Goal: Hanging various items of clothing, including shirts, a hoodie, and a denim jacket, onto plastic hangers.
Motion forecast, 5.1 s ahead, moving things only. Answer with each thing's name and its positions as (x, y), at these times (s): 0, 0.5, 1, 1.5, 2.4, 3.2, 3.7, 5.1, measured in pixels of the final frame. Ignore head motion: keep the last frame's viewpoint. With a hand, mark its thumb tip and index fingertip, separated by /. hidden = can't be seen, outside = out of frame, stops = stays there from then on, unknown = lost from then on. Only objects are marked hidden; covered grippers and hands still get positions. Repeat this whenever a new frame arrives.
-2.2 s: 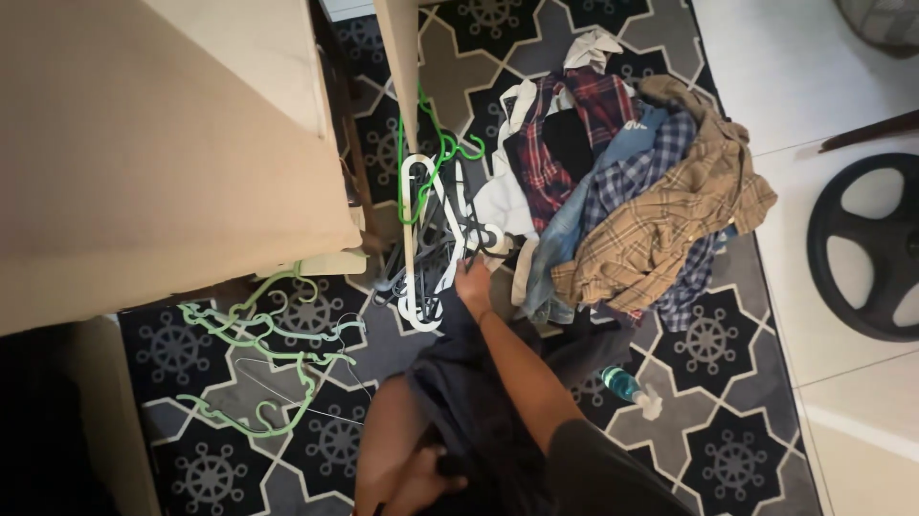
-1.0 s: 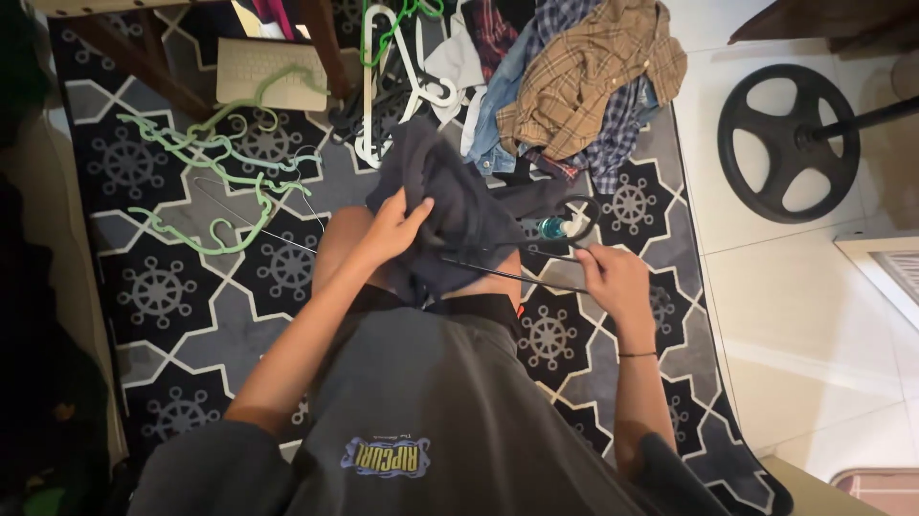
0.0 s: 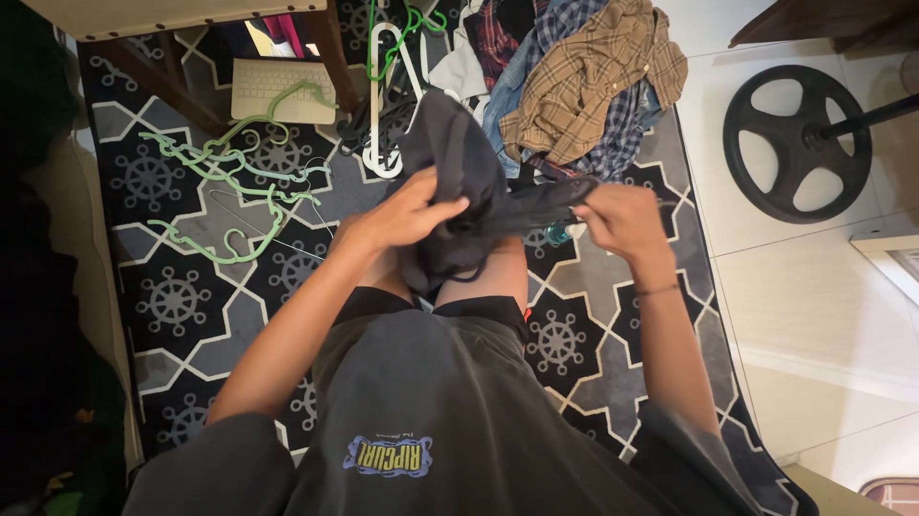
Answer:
black hoodie: (459, 186) (487, 146) (497, 158) (487, 186) (560, 130) (424, 224) (416, 213) (438, 215)
black plastic hanger: (560, 212) (613, 168) (493, 208) (592, 183) (638, 199) (506, 259) (421, 241) (445, 226)
left hand: (464, 204)/(460, 196) (494, 167)/(487, 164) (543, 119)/(555, 87) (421, 158)/(414, 117) (535, 130)/(507, 87) (411, 266)/(387, 272) (413, 260)/(402, 243) (359, 223)/(334, 225)
right hand: (578, 207)/(596, 210) (655, 156)/(667, 177) (488, 228)/(509, 207) (560, 197)/(567, 194) (620, 183)/(610, 195) (485, 265)/(499, 260) (426, 274)/(433, 254) (531, 286)/(533, 255)

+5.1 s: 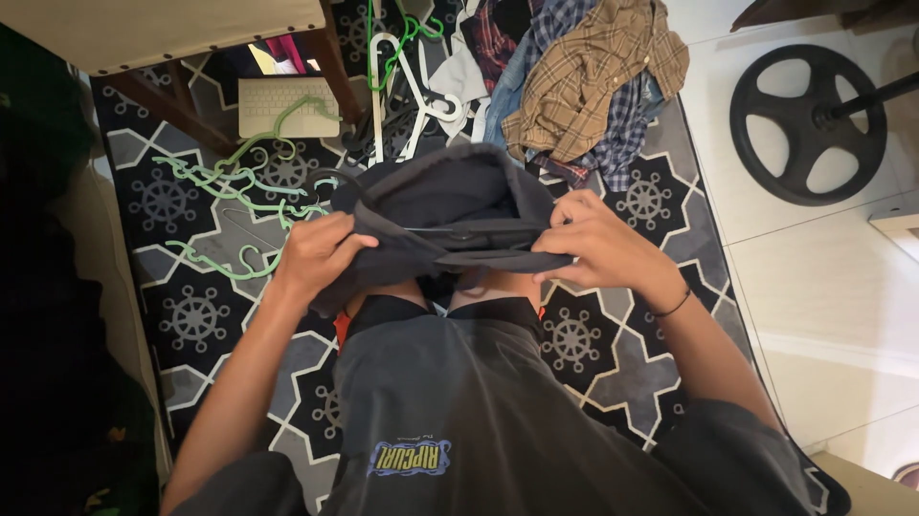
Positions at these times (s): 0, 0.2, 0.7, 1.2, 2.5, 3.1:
black hoodie: (445, 222) (443, 228) (433, 214) (430, 189) (443, 56) outside
black plastic hanger: (452, 232) (453, 214) (455, 158) (458, 86) outside outside
left hand: (369, 234)/(344, 237) (379, 254)/(360, 248) (421, 217)/(399, 202) (377, 129)/(352, 118) outside outside
right hand: (541, 287)/(542, 256) (548, 279)/(543, 256) (489, 244)/(470, 210) (491, 126)/(503, 117) (594, 259)/(630, 221) (573, 216)/(599, 204)

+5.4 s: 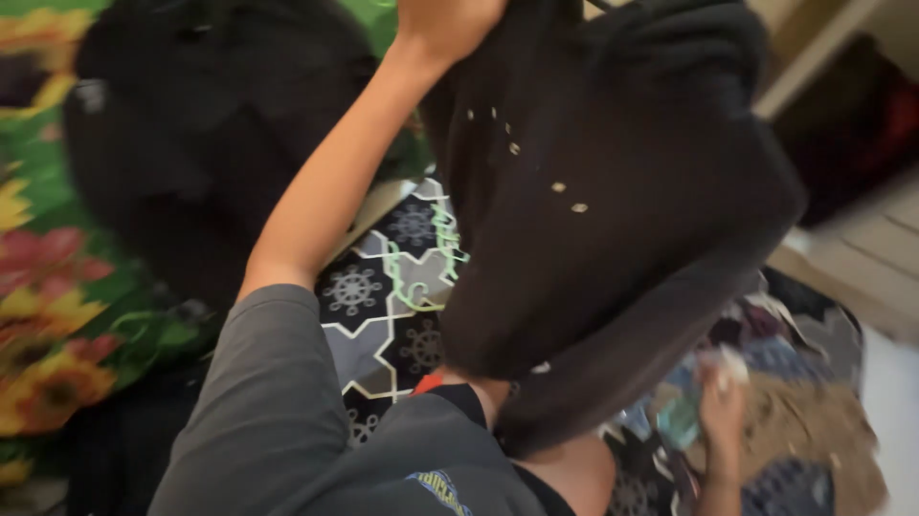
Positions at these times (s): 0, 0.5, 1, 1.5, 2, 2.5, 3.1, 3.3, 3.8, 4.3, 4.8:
black hoodie: hidden (363, 192) (249, 90) (258, 139) (340, 201) stops
teal spray bottle: (696, 401) (537, 179) outside (398, 136) (585, 394) outside outside stops
tan plaid shirt: (790, 437) (790, 437) (790, 437) (790, 437) (790, 437) (790, 437) (791, 420) (836, 410) (746, 389) (591, 446) (593, 432)
right hand: (714, 368)/(704, 360) (507, 161)/(535, 123) outside (376, 136)/(380, 125) (589, 372)/(595, 375) outside outside outside (719, 412)/(706, 401) (461, 449)/(461, 450) (615, 430)/(624, 400)

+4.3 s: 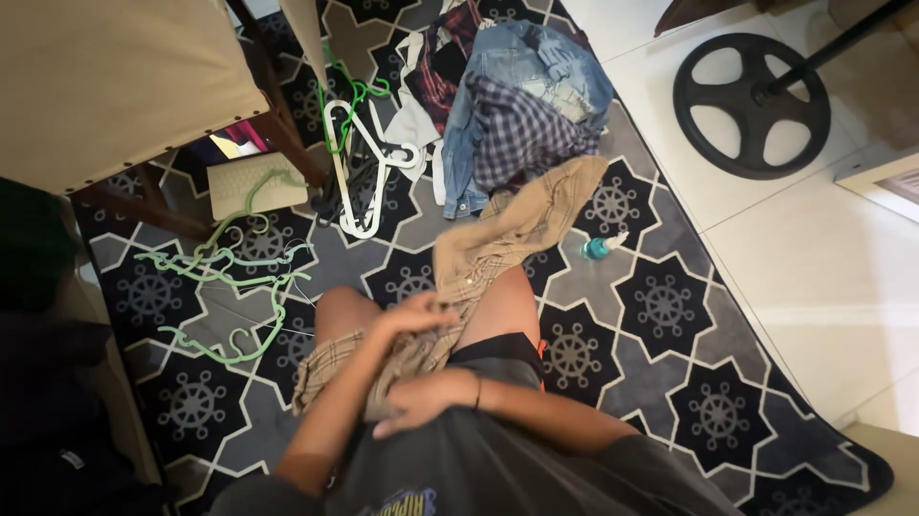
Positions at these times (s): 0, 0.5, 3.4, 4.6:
tan plaid shirt: (459, 280) (444, 282) hidden (418, 237)
bright green plastic hanger: (349, 97) (349, 97) (387, 151) (503, 271)
left hand: (442, 313)/(438, 302) (420, 281)/(419, 264) unknown
right hand: (381, 428)/(388, 419) (450, 270)/(429, 246) (386, 233)/(385, 210) (510, 295)/(497, 293)

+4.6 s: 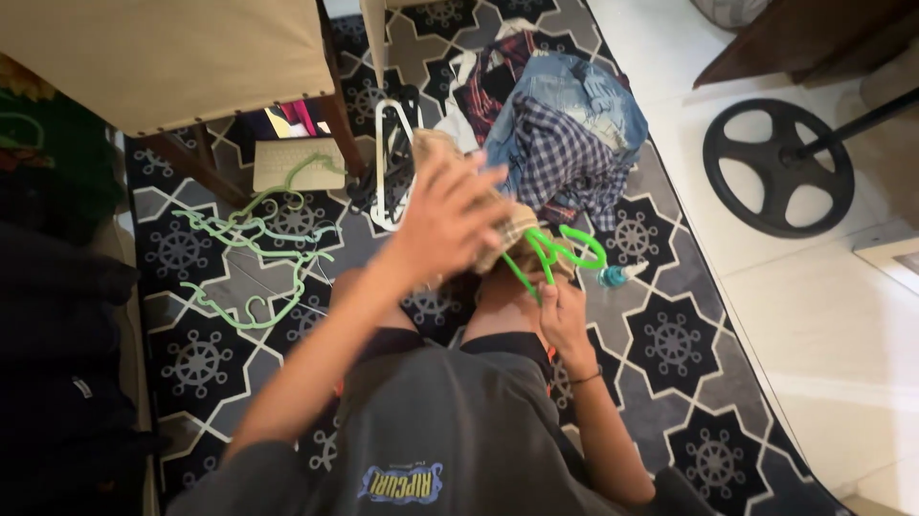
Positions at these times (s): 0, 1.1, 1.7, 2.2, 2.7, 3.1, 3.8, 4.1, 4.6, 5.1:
tan plaid shirt: (474, 208) (482, 209) (494, 167) (484, 100) (420, 85) (375, 111) (248, 167) (66, 290) (15, 369) outside
bright green plastic hanger: (543, 255) (503, 142) (534, 63) (530, 9) outside outside outside outside outside outside
left hand: (494, 232)/(505, 200) (421, 164)/(412, 163) (432, 103)/(427, 80) (365, 31)/outside outside (231, 15)/outside outside outside outside outside
right hand: (546, 279)/(531, 279) (598, 184)/(613, 192) (565, 96)/(590, 66) outside outside outside outside outside outside outside

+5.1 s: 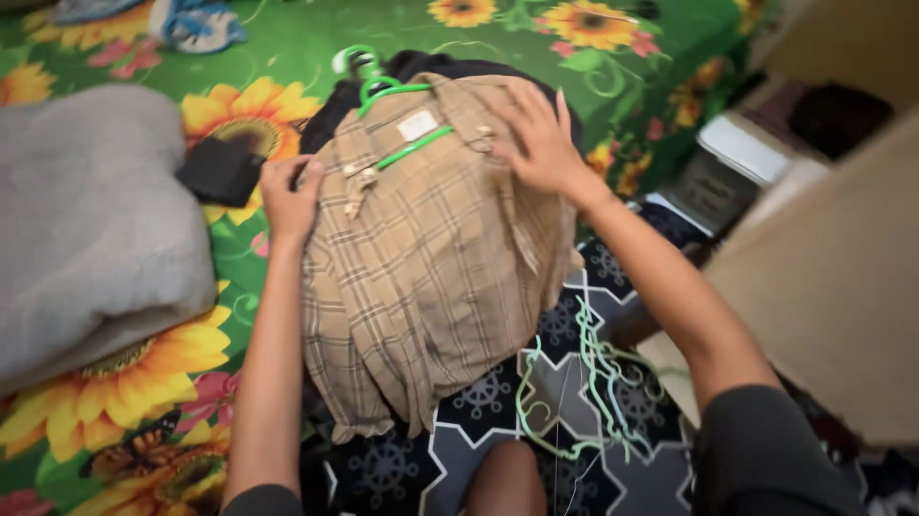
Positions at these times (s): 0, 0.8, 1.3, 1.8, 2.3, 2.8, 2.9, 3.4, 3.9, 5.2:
tan plaid shirt: (431, 251) (552, 421) stops
left hand: (318, 170)/(307, 162) outside outside outside outside outside outside outside outside outside
right hand: (496, 151)/(497, 106) outside outside outside outside outside outside outside outside outside

